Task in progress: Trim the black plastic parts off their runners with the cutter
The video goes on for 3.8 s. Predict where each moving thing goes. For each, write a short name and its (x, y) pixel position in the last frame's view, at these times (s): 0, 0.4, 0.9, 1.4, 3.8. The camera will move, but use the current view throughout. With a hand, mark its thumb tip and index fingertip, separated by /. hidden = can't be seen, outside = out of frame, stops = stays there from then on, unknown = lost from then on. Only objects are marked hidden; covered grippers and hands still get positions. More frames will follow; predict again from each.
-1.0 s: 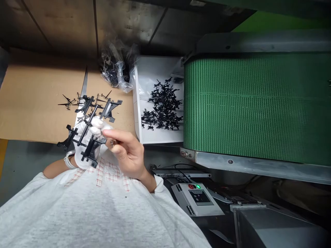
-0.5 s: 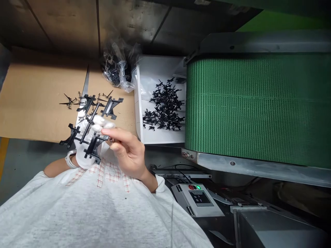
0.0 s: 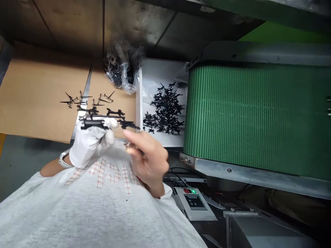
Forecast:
black plastic runner with parts: (103, 120) (115, 130) (117, 137) (114, 135) (117, 123)
metal cutter knife: (127, 145) (125, 146) (120, 150) (119, 147) (144, 123)
left hand: (109, 124)/(106, 147) (113, 137)/(93, 151) (113, 147)/(92, 152) (113, 143)/(92, 151) (107, 130)/(100, 141)
right hand: (125, 151)/(123, 130) (139, 147)/(121, 143) (141, 148)/(119, 148) (142, 142)/(121, 140) (141, 127)/(131, 113)

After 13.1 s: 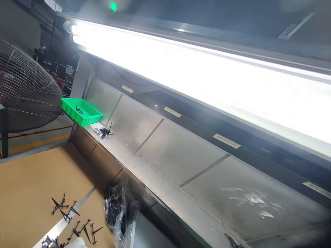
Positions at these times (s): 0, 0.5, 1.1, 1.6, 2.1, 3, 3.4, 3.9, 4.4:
black plastic runner with parts: hidden hidden outside outside (65, 217) (62, 193) hidden hidden hidden

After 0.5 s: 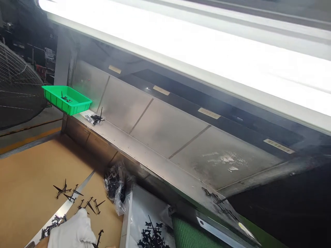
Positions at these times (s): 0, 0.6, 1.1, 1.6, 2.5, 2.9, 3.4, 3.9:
black plastic runner with parts: hidden (97, 231) (89, 243) (71, 199) (65, 181) hidden hidden hidden
metal cutter knife: hidden outside outside outside outside outside outside (99, 246)

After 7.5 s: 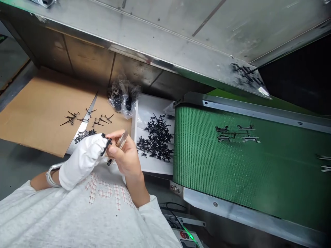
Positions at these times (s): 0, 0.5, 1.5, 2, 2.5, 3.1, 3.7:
metal cutter knife: (118, 147) (118, 146) (118, 143) (118, 141) (118, 140) (114, 142) (112, 148)
left hand: (108, 140)/(108, 150) (109, 139)/(107, 147) (91, 138)/(88, 138) (82, 134)/(85, 129) (99, 137)/(100, 134) (108, 134)/(108, 141) (106, 137)/(105, 136)
right hand: (107, 147)/(105, 138) (109, 145)/(107, 138) (112, 144)/(116, 142) (113, 143)/(117, 141) (115, 142)/(118, 140) (108, 140)/(104, 137) (105, 140)/(102, 137)

